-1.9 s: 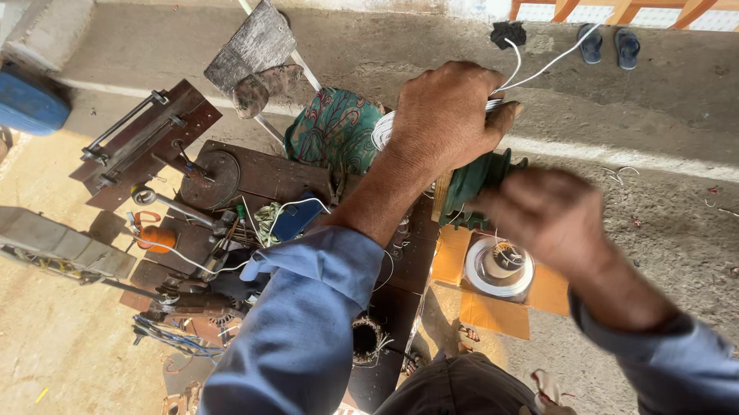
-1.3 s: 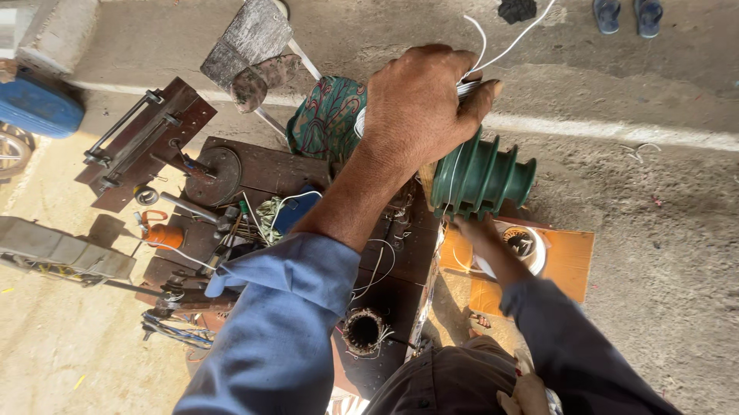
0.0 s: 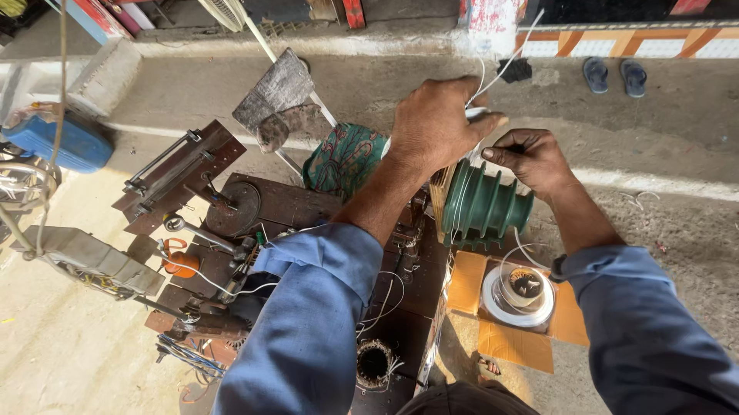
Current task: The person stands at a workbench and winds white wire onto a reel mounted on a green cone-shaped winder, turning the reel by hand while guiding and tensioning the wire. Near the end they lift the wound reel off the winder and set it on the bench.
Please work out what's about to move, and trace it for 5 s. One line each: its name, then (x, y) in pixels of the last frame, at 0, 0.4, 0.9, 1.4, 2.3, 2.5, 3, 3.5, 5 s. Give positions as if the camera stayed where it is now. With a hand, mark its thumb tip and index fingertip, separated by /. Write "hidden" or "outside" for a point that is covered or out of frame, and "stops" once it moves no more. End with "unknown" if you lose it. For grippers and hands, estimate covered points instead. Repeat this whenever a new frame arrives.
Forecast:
white winding wire: (461, 196) (460, 205) (466, 204) stops
left hand: (503, 123)/(477, 105) (489, 117)/(465, 99) (493, 108)/(469, 107) (487, 107)/(466, 105) stops
right hand: (488, 156)/(491, 155) (475, 217)/(476, 223) (467, 267)/(463, 267) (476, 221)/(478, 227) (471, 218)/(474, 222) (450, 276)/(451, 273) (491, 141)/(501, 148) (462, 275)/(476, 279) (454, 293)/(463, 294)

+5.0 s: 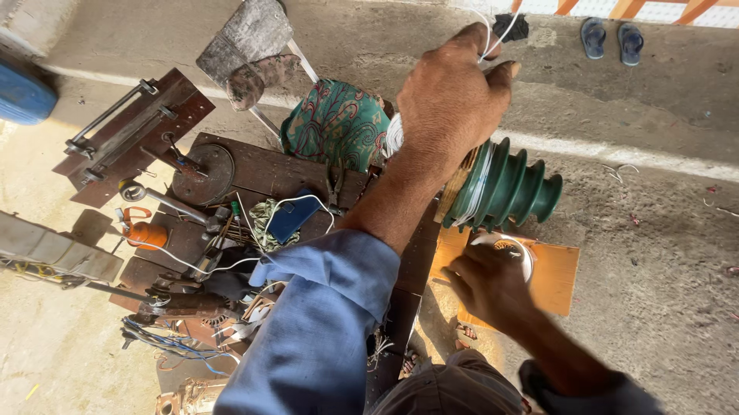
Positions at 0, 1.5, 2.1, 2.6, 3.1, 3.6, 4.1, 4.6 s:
left hand: (512, 70)/(491, 57) (512, 67)/(487, 40) (505, 72)/(480, 44) (508, 65)/(481, 37) stops
right hand: (448, 275)/(456, 275) (465, 275)/(467, 274) (449, 256)/(453, 258) (490, 138)/(495, 150) (468, 264)/(469, 258) (460, 226)/(464, 231) (522, 103)/(526, 110) (465, 268)/(479, 264)

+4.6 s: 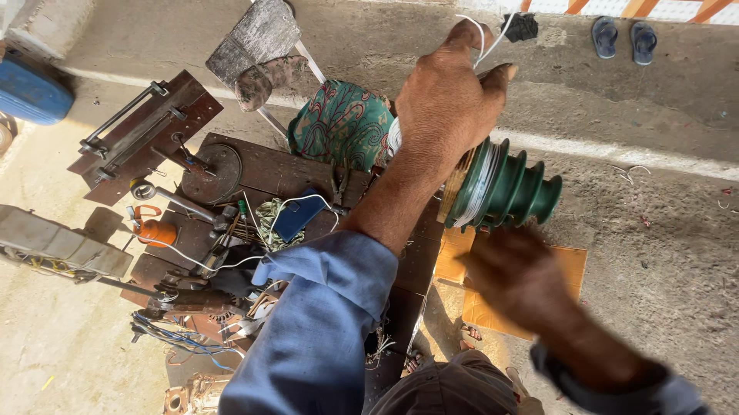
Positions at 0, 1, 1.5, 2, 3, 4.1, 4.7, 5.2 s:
right hand: (466, 267)/(479, 264) (513, 101)/(523, 110) (481, 255)/(491, 255) (461, 244)/(465, 253) (486, 247)/(494, 244) (479, 184)/(488, 190) (507, 118)/(517, 118) (506, 241)/(499, 236)

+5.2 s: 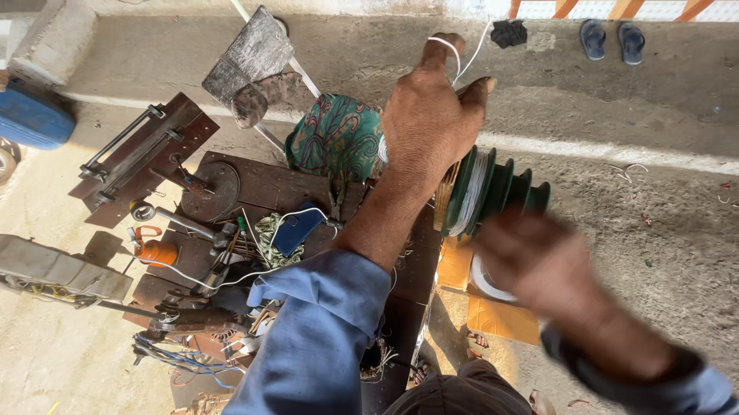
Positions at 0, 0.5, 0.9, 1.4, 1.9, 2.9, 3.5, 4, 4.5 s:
right hand: (497, 248)/(490, 244) (446, 261)/(447, 257) (500, 106)/(519, 112) (450, 285)/(462, 281) (473, 195)/(477, 201) (445, 274)/(450, 274) (460, 236)/(462, 241) (503, 119)/(516, 125) (453, 290)/(466, 293)

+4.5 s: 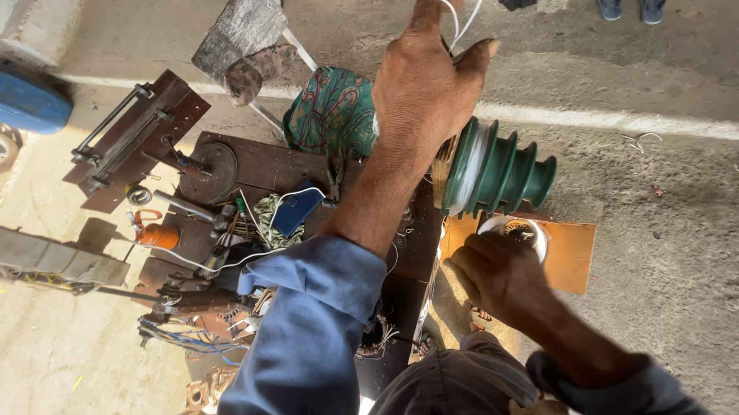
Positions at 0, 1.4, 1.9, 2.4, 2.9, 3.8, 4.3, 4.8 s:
right hand: (453, 268)/(466, 270) (452, 236)/(459, 239) (489, 113)/(499, 119) (495, 212)/(487, 212) (459, 223)/(460, 225) (449, 238)/(458, 246) (487, 112)/(498, 120) (487, 208)/(499, 209)

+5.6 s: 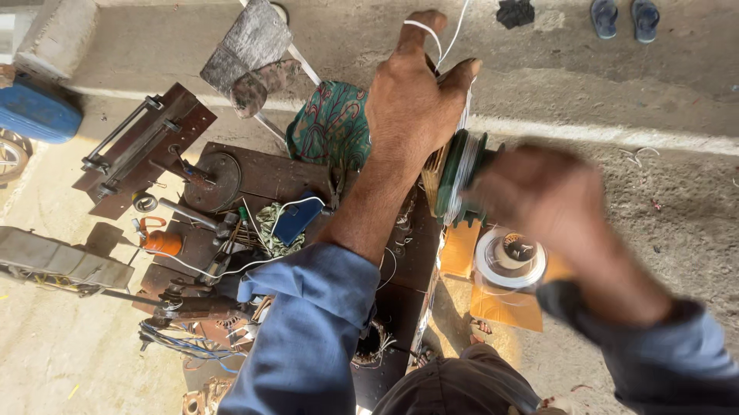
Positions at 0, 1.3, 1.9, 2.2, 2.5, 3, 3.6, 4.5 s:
right hand: (478, 190)/(490, 189) (451, 264)/(452, 265) (477, 175)/(482, 182) (452, 262)/(464, 270) (489, 100)/(502, 110) (459, 265)/(465, 266) (451, 247)/(453, 251) (445, 273)/(453, 274)

